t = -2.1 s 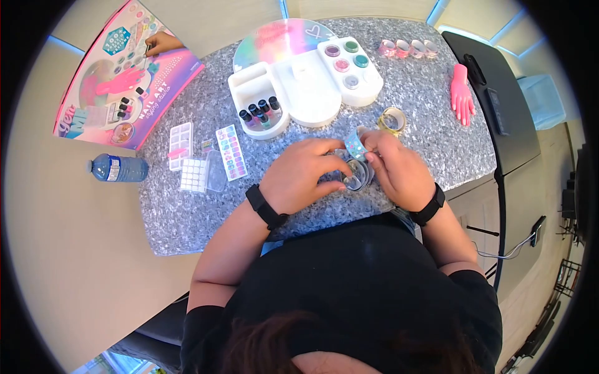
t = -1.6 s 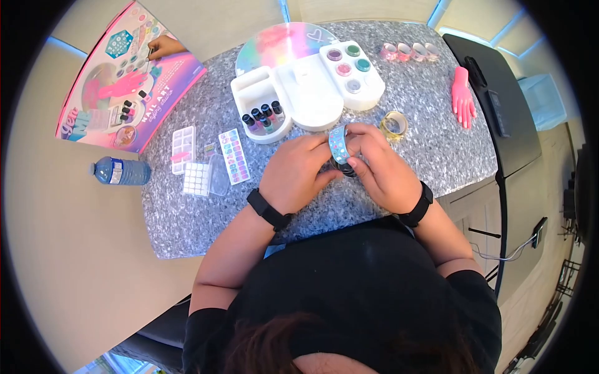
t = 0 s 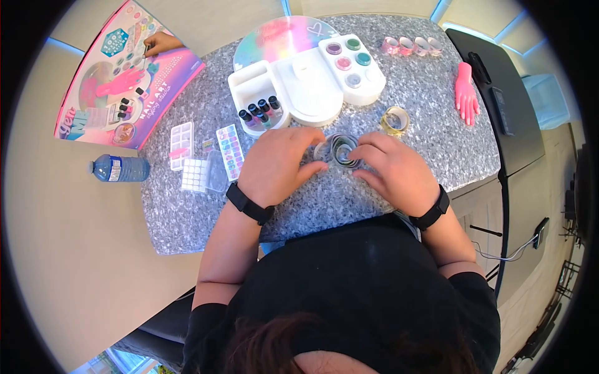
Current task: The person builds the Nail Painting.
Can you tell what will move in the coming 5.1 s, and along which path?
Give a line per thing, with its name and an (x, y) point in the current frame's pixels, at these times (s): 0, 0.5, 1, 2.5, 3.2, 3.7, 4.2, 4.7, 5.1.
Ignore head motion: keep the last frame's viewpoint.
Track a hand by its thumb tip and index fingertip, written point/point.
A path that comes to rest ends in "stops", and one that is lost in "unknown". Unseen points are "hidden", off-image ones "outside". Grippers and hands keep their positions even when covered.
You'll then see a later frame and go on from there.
blue patterned foil strip: (324, 150) (340, 159) hidden hidden hidden hidden hidden hidden hidden
coil of nested foil strips: (344, 151) (346, 145) (346, 145) (346, 145) (341, 147) (341, 145) (336, 141) (245, 83) hidden
yellow patterned foil strip: (395, 121) (395, 121) (379, 121) (331, 161) (322, 147) (338, 147) (334, 148) (252, 81) (236, 91)
left hand: (321, 165)/(318, 140) (335, 182)/(339, 170) (335, 164)/(337, 138) (313, 148)/(302, 140) (331, 162)/(319, 129) (332, 160)/(321, 133) (323, 149)/(315, 127) (195, 94)/(203, 84) (207, 97)/(219, 86)
right hand: (358, 170)/(359, 158) (357, 165)/(355, 154) (388, 138)/(389, 127) (368, 168)/(370, 152) (355, 163)/(342, 125) (354, 165)/(341, 117) (349, 155)/(337, 111) (258, 85)/(229, 52) (245, 102)/(223, 66)

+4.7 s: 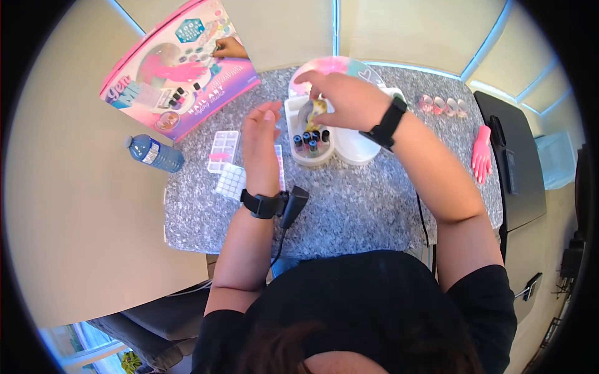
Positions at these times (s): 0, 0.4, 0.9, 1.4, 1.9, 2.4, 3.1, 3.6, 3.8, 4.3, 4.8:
yellow patterned foil strip: (317, 113) (298, 117) (299, 121) (303, 125) (307, 129) (311, 121) stops
pink foil roll: (426, 103) (426, 103) (426, 103) (426, 103) (426, 103) (426, 103) (425, 104) (359, 182) stops
pink floral foil roll: (439, 106) (439, 106) (439, 106) (439, 106) (439, 106) (436, 109) (433, 108) (364, 183) (370, 172) (357, 166) (359, 190)
left hand: (265, 109)/(268, 101) (273, 114)/(279, 107) (272, 115)/(277, 105) (268, 115)/(279, 113) (277, 125)/(280, 114) (281, 157)/(342, 130) (327, 128)/(362, 148) (337, 136)/(357, 152) (347, 158)/(356, 152) (350, 174)/(360, 157) (349, 192)/(346, 183)
right hand: (317, 117)/(299, 81) (300, 128)/(287, 90) (301, 110)/(302, 89) (300, 110)/(317, 124) (303, 116)/(323, 114) (434, 109)/(438, 103) (430, 113)/(430, 109) (371, 188)/(370, 184) (378, 177)/(379, 167) (368, 180)/(369, 169) (371, 190)/(372, 183)

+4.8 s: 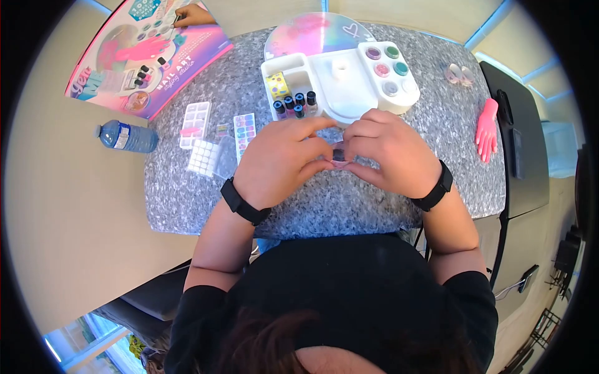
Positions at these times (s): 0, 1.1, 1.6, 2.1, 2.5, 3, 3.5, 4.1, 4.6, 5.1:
pale patterned foil roll: (453, 73) (453, 73) (453, 73) (453, 74) (427, 61) (363, 130) (342, 139) (324, 137) (325, 141) (322, 145)
pale patterned foil roll: (466, 76) (466, 76) (466, 76) (464, 76) (450, 81) (425, 98) (391, 121) stops
left hand: (328, 167)/(322, 156) (322, 164)/(321, 157) (320, 161)/(320, 142) (312, 124)/(320, 113) (316, 125)/(330, 121) (321, 120)/(335, 125) (331, 145)/(323, 135) (321, 141)/(318, 124) (324, 140)/(319, 127) (318, 138)/(314, 127)
right hand: (354, 164)/(354, 158) (353, 176)/(351, 167) (349, 159)/(341, 149) (462, 73)/(462, 63) (440, 80)/(440, 75) (379, 138)/(378, 138) (357, 158)/(355, 154) (352, 162)/(354, 148) (350, 159)/(351, 151) (348, 159)/(348, 154)

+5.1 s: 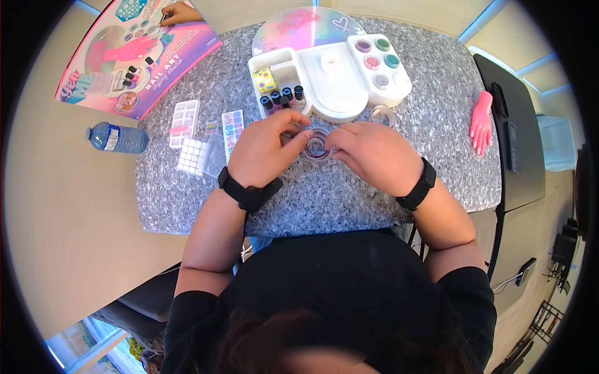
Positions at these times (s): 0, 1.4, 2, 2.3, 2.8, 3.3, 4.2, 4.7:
pink foil roll: (318, 144) (322, 154) (324, 154) (324, 153) (330, 120) (284, 69) (291, 80) (292, 79)
pale patterned foil roll: (382, 117) (322, 167) (315, 164) (322, 166) hidden hidden hidden hidden
left hand: (307, 134)/(303, 122) (318, 164)/(302, 153) (316, 147)/(297, 147) (320, 153)/(304, 139) (312, 139)/(306, 132) (203, 76)/(228, 71) (218, 75)/(249, 77) (222, 75)/(253, 75)
right hand: (338, 154)/(338, 149) (340, 174)/(341, 163) (338, 177)/(338, 166) (338, 166)/(327, 137) (336, 132)/(333, 90) (293, 73)/(276, 33) (305, 82)/(296, 67) (295, 73)/(289, 64)

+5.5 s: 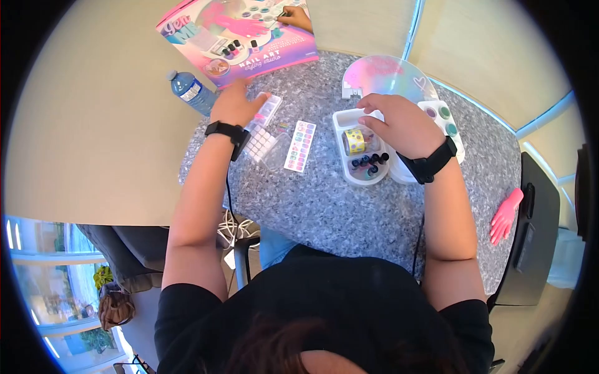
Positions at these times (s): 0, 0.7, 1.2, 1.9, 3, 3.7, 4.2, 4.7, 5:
clear compartment case: (265, 110) (309, 79) (347, 90) (355, 105) (360, 94) stops
white grid adhesive tab sheet: (260, 144) (260, 144) (260, 144) (267, 143) (341, 108) (352, 105) hidden hidden hidden
clear plastic sheet: (276, 154) (276, 154) (276, 154) (276, 154) hidden (288, 161) (348, 104) (353, 106) hidden
colorful nail sticker sheet: (299, 146) (299, 146) (299, 146) (299, 146) (299, 146) (299, 146) (299, 146) (314, 163) (328, 122)
left hand: (266, 94)/(245, 81) (319, 81)/(300, 48) (352, 101)/(346, 81) (261, 139)/(251, 119) (315, 147)/(307, 117) (292, 174)/(283, 138) (329, 146)/(307, 97) (307, 153)/(306, 125) (299, 124)/(299, 113)
right hand: (365, 116)/(363, 104) (354, 102)/(357, 82) (366, 90)/(363, 77) (373, 94)/(368, 82) (359, 103)/(356, 92) (359, 108)/(364, 105) (363, 100)/(366, 81) (362, 109)/(363, 102) (344, 127)/(341, 108)

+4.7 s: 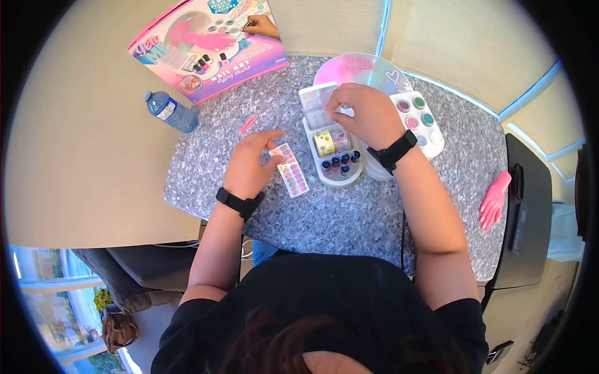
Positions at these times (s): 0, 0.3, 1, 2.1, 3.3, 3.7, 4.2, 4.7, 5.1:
colorful nail sticker sheet: (289, 170) (293, 129) (326, 107) (321, 114) stops
small gem sticker sheet: hidden hidden (255, 142) (329, 103) hidden hidden hidden hidden hidden
pink tweezers: (248, 125) (248, 125) (248, 125) (248, 125) (278, 121) (337, 124) (326, 101) (332, 112) (332, 110)
left hand: (282, 160)/(279, 132) (268, 133)/(266, 123) (259, 143)/(255, 130) (247, 134)/(242, 130) (271, 120)/(278, 117) (328, 115)/(336, 117) (320, 129)/(334, 126) (323, 134)/(323, 120) (328, 133)/(325, 122)
right hand: (332, 111)/(332, 103) (309, 133)/(306, 113) (332, 91)/(338, 85) (335, 101)/(335, 95) (304, 134)/(300, 108) (340, 129)/(344, 109) (357, 121)/(342, 108) (353, 134)/(352, 124) (356, 128)/(350, 117)

